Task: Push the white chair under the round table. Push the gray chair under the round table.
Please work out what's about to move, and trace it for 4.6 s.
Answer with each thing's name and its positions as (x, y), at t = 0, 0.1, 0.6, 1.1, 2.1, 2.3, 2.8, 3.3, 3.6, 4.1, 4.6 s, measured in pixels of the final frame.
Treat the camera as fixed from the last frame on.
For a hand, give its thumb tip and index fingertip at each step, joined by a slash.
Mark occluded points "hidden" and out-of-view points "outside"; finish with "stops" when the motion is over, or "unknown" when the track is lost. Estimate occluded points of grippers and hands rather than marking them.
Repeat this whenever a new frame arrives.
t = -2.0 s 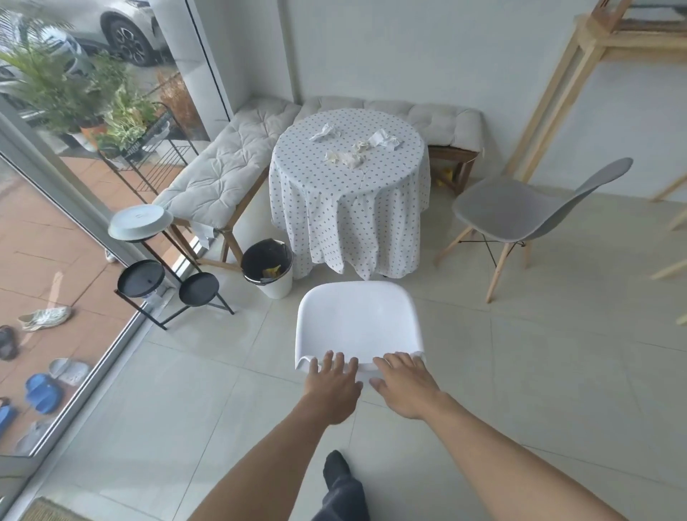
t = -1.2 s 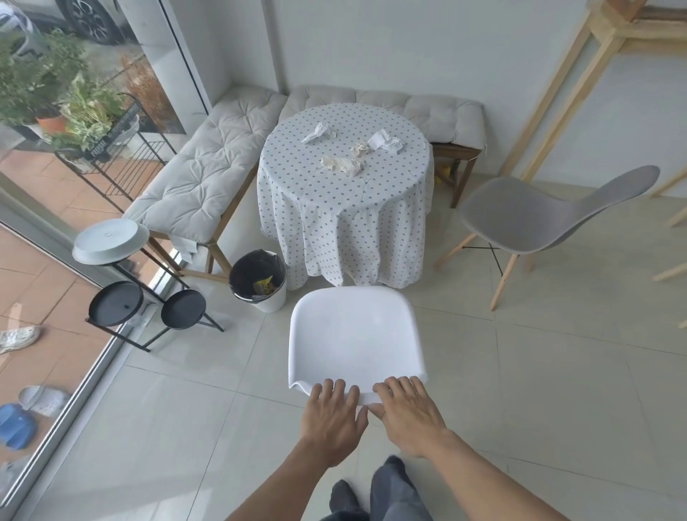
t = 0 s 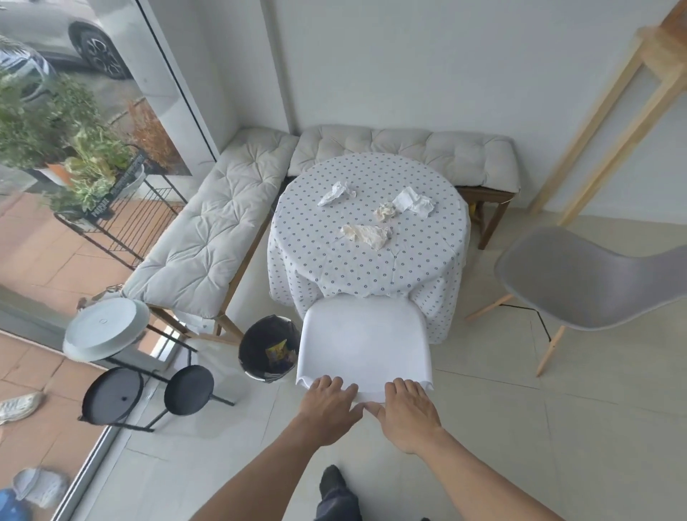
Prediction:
white chair: (365, 347) (362, 340) (360, 321) (383, 323) stops
gray chair: (585, 281) (585, 281) (585, 281) (585, 281) (585, 281) (585, 281) (585, 281) (585, 281) (585, 281) (590, 271) (575, 265)
left hand: (361, 402)/(347, 389) (357, 390)/(345, 378) (350, 349)/(343, 341) (358, 335)/(359, 313) (681, 315)/(658, 284) outside/(686, 264) outside outside/(661, 224) outside outside outside
right hand: (367, 400)/(391, 396) (364, 388)/(387, 385) (362, 347)/(382, 347) (378, 337)/(401, 327) outside outside outside outside outside outside outside

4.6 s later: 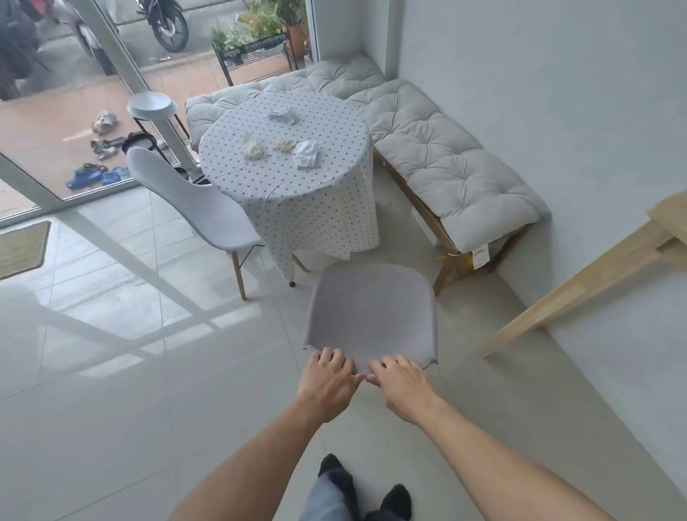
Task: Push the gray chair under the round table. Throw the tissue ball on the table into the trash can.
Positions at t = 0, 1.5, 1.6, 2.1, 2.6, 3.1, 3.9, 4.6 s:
gray chair: (372, 319) (347, 239) (342, 250) stops
large cream crumpled tissue: (252, 148) (252, 148) (252, 148) (252, 148) (252, 148) (252, 148) (255, 145) (252, 133)
wide white crumpled tissue: (306, 154) (306, 154) (306, 154) (306, 154) (306, 154) (306, 154) (297, 145) (279, 138)
left hand: (361, 371)/(343, 365) (375, 227)/(358, 240) (368, 223)/(352, 231) (328, 193)/(308, 183) (250, 155)/(236, 141) (239, 134)/(230, 121) (256, 150)/(258, 137) (249, 126)/(251, 130)
right hand: (371, 373)/(379, 373) (381, 229)/(380, 226) (380, 223)/(376, 215) (345, 190)/(345, 176) (274, 153)/(284, 141) (278, 140)/(287, 127) (299, 152)/(294, 149) (280, 143)/(274, 134)

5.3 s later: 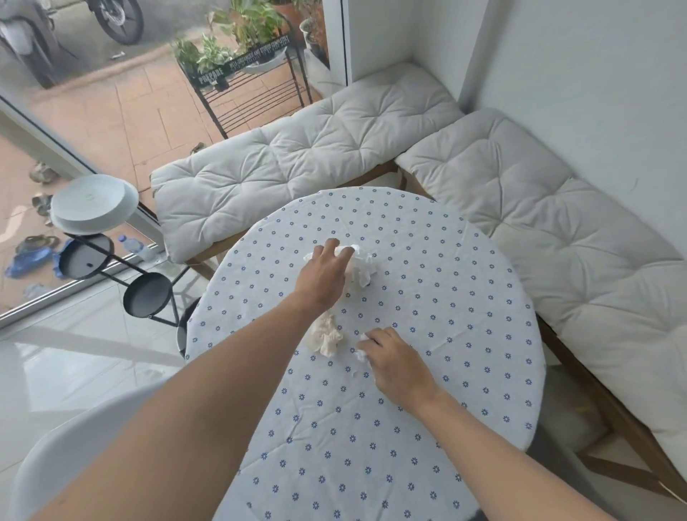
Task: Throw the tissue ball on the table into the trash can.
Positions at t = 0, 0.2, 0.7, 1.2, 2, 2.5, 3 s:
long twisted white tissue: (352, 263) (343, 263) (305, 285) (208, 302) (147, 310) (204, 320) (200, 317)
small beige tissue ball: (324, 335) (324, 335) (316, 334) (269, 320) (159, 310) (206, 315) hidden
wide white crumpled tissue: (364, 348) (366, 353) (342, 344) hidden hidden hidden hidden
left hand: (334, 276)/(346, 253) (339, 280)/(363, 252) (288, 292)/(305, 292) (182, 304)/(205, 297) (129, 317)/(144, 314) (196, 329)/(208, 318) (195, 332)/(195, 304)
right hand: (379, 355)/(363, 349) (382, 358)/(365, 347) (326, 358)/(317, 338) (281, 331)/(273, 329) (170, 317)/(165, 318) (205, 327)/(207, 318) (193, 334)/(210, 313)

